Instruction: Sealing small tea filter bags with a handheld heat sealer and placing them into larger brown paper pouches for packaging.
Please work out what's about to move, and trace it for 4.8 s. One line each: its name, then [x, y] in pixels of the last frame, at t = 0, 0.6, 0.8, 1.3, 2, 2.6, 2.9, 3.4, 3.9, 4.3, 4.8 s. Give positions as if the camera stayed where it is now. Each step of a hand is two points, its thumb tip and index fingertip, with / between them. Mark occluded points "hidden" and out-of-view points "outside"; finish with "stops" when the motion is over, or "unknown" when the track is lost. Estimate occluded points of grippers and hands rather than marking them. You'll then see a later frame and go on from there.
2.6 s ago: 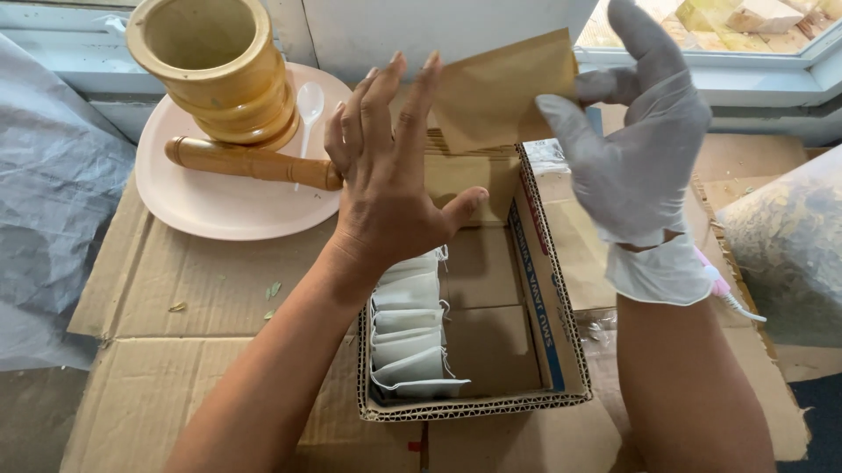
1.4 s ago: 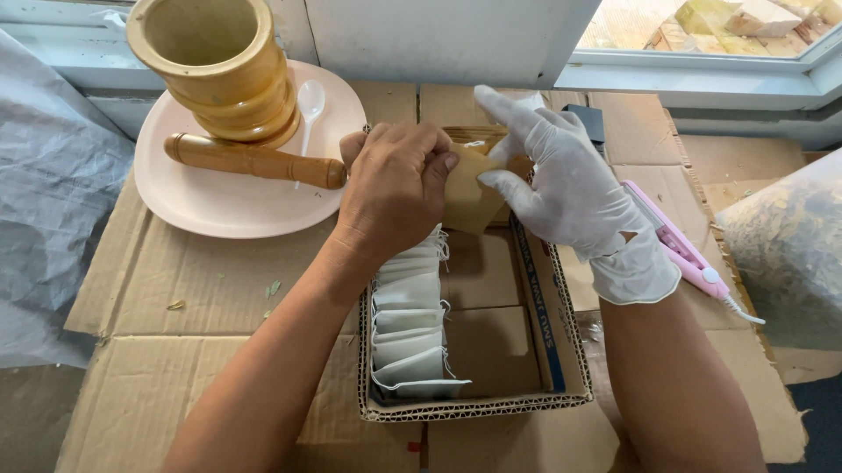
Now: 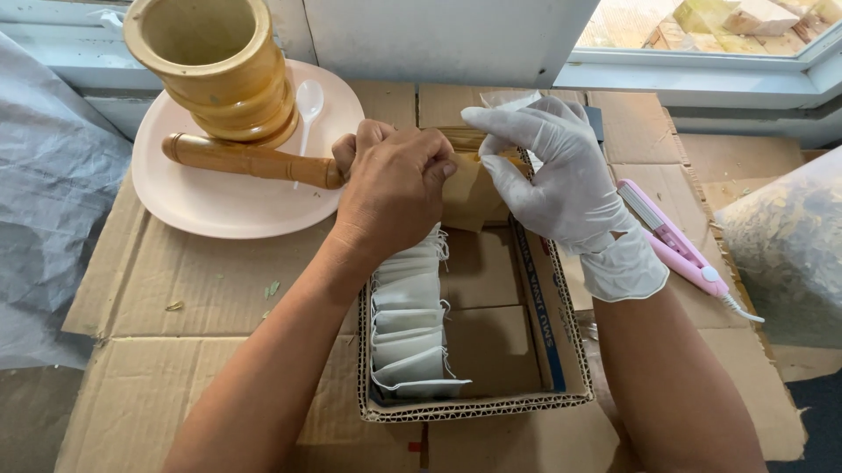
left hand: [442, 161]/[441, 178] [440, 163]/[443, 180] [441, 165]/[442, 178] [440, 164]/[441, 179] [431, 160]/[440, 179] [432, 157]/[432, 174] [445, 164]/[444, 120] [445, 175]/[446, 153] [446, 167]/[445, 132] [438, 150]/[434, 112] [538, 186]/[556, 118]
right hand: [490, 154]/[466, 117] [512, 155]/[485, 91] [516, 177]/[479, 98] [487, 196]/[472, 102] [490, 179]/[473, 105] [493, 169]/[495, 92] [501, 158]/[487, 101] [501, 158]/[489, 102] [492, 163]/[490, 99] [490, 158]/[492, 100] [553, 194]/[565, 128]

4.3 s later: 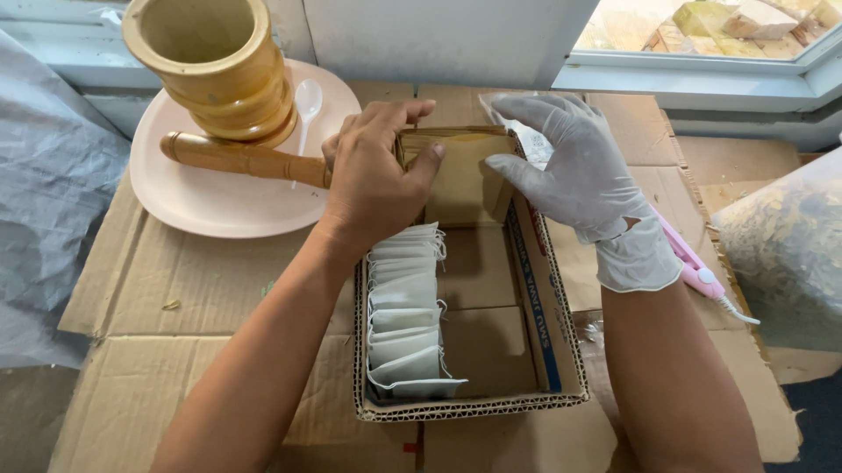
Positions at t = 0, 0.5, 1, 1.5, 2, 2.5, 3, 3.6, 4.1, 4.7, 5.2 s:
pink handheld heat sealer: [684, 255] [684, 255] [684, 255] [664, 226] [711, 192] [596, 110] [518, 140] [497, 148] stops
left hand: [437, 150]/[433, 112] [535, 186]/[554, 119] [627, 221]/[621, 211] [642, 238]/[623, 237] [638, 206]/[664, 173] [443, 162]/[447, 102] [441, 168]/[428, 163] [439, 163]/[434, 164] [443, 167]/[435, 167] [443, 175]/[437, 177] [454, 180]/[438, 180]
right hand: [488, 158]/[491, 101] [551, 194]/[563, 128] [666, 228]/[685, 181] [637, 247]/[654, 221] [654, 201]/[697, 152] [560, 116]/[544, 109] [502, 164]/[499, 112] [487, 162]/[485, 126] [491, 168]/[493, 130] [497, 152]/[492, 134] [496, 156]/[493, 128]

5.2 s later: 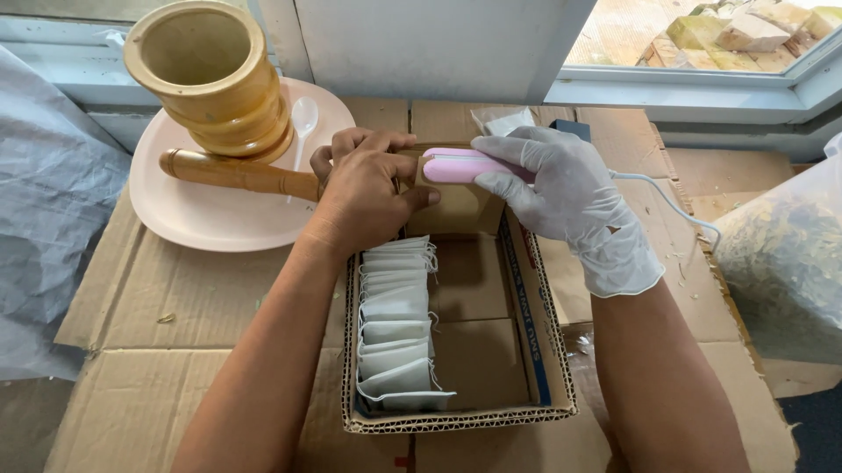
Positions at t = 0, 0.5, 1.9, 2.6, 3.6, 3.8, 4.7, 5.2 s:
brown paper pouch: [454, 201] [455, 202] [465, 207] [460, 207] [461, 218] [460, 217] [459, 209] [459, 208]
left hand: [441, 193]/[425, 194] [441, 195]/[423, 195] [471, 189]/[454, 160] [459, 197]/[449, 165] [470, 208]/[467, 151] [472, 204]/[464, 166] [466, 202]/[456, 168] [458, 201]/[442, 173]
right hand: [481, 170]/[478, 142] [480, 172]/[477, 146] [475, 172]/[469, 161] [480, 176]/[473, 167] [475, 178]/[470, 168] stops

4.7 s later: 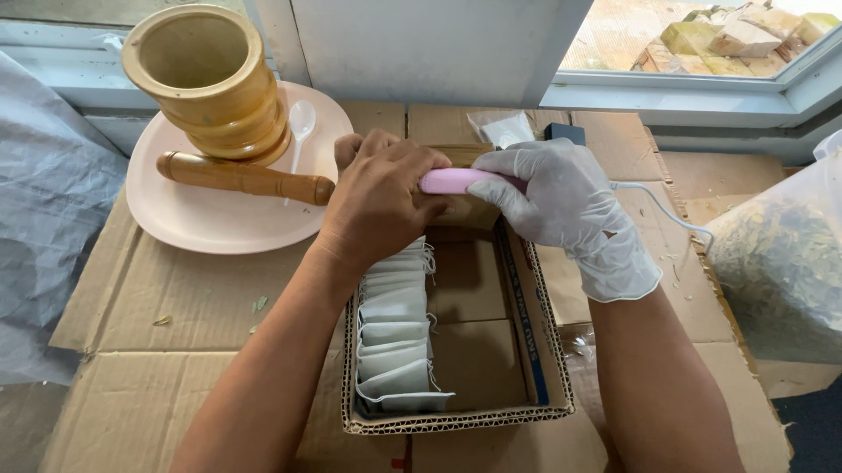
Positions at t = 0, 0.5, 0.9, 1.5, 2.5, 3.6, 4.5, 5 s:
left hand: [462, 203]/[451, 170] [454, 202]/[438, 174] [453, 212]/[443, 152] [433, 201]/[439, 143] [444, 194]/[441, 161] [458, 201]/[448, 172] [439, 216]/[445, 150] [437, 206]/[438, 155]

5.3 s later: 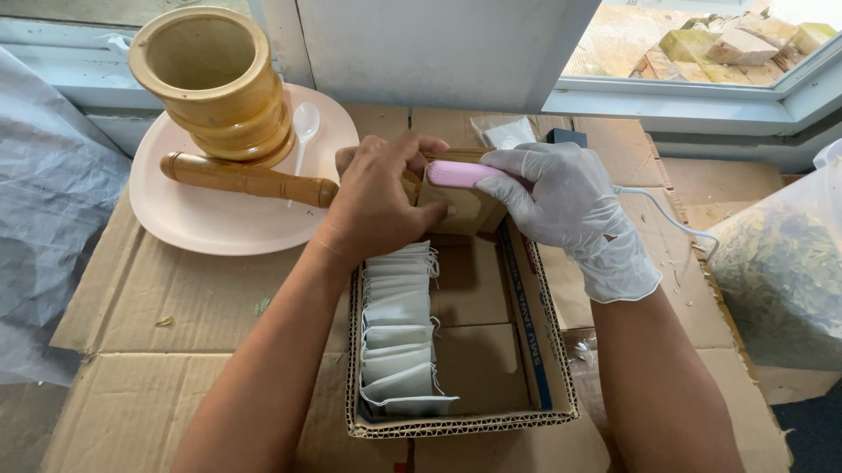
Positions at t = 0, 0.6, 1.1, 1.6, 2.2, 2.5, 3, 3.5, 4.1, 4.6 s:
pink handheld heat sealer: [483, 176] [485, 171] [488, 170] [503, 147] [497, 158] [493, 167] [491, 175] [495, 176] [488, 174] [497, 171]
left hand: [453, 210]/[441, 153] [436, 187]/[438, 148] [434, 185]/[433, 153] [422, 181]/[418, 147] [425, 149]/[417, 112] [441, 188]/[441, 129] [428, 196]/[431, 131] [432, 199]/[428, 132] [435, 197]/[430, 133] [439, 195]/[434, 128]
right hand: [486, 170]/[480, 161] [479, 168]/[478, 157] [479, 179]/[481, 150] [494, 167]/[509, 114] [481, 185]/[489, 122] [480, 196]/[482, 134] [469, 206]/[480, 130] [463, 210]/[479, 138] [466, 207]/[478, 138] [470, 206]/[485, 137]

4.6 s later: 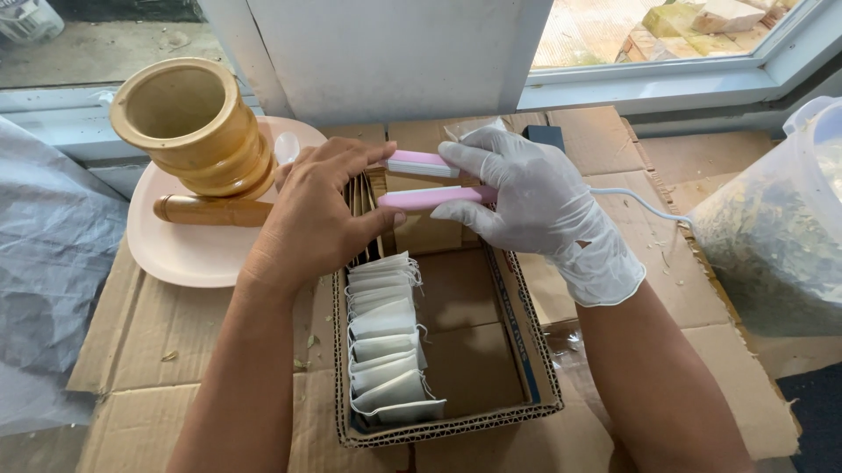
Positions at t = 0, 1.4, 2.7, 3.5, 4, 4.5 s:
brown paper pouch: [425, 221] [425, 221] [425, 221] [417, 192] [428, 186] [431, 208]
pink handheld heat sealer: [445, 183] [641, 213] [624, 246] stops
left hand: [403, 210]/[394, 146] [595, 250]/[592, 229] [367, 199]/[375, 145] [386, 210]/[386, 145] [400, 197]/[393, 191] [397, 191]/[427, 174]
right hand: [439, 215]/[444, 148] [609, 229]/[627, 203] [429, 185]/[418, 144] [441, 174]/[429, 135] [456, 151]/[461, 101] [448, 181]/[437, 140]

